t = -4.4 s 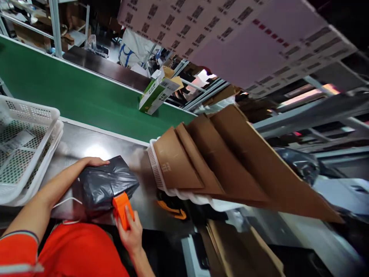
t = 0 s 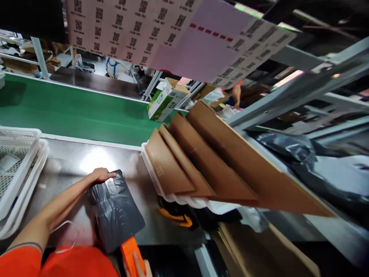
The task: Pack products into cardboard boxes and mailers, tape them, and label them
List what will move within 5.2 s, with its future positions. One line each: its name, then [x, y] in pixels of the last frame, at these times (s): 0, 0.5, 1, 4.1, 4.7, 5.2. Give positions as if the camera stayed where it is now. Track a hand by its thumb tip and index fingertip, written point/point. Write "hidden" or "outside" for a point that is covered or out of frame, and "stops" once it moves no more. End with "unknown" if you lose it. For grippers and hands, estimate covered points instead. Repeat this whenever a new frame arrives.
black plastic-wrapped parcel: hidden [100, 166] [100, 154] [94, 211] stops
orange tape dispenser: hidden [108, 160] [122, 201] [147, 204] stops
white shipping label: [7, 162] [7, 162] [7, 162] hidden [96, 231] [101, 243]

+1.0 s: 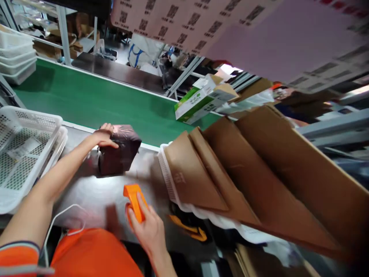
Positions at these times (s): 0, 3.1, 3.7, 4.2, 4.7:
black plastic-wrapped parcel: [118, 151] [108, 209] stops
orange tape dispenser: [135, 202] [160, 209] stops
white shipping label: [25, 148] hidden [109, 229] [113, 243] [109, 244]
left hand: [117, 144]/[112, 132] [29, 148]/[34, 151] [104, 219]/[111, 204] [115, 228]/[113, 225] [120, 234]/[115, 230]
right hand: [132, 207]/[136, 193] [138, 216]/[137, 208] [116, 218]/[111, 216] [119, 234]/[113, 233] [117, 233]/[112, 232]

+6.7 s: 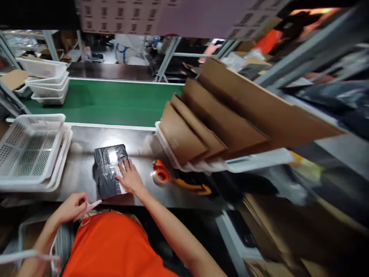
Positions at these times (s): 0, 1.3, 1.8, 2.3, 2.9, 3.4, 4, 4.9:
left hand: [87, 203]/[84, 206] outside unknown

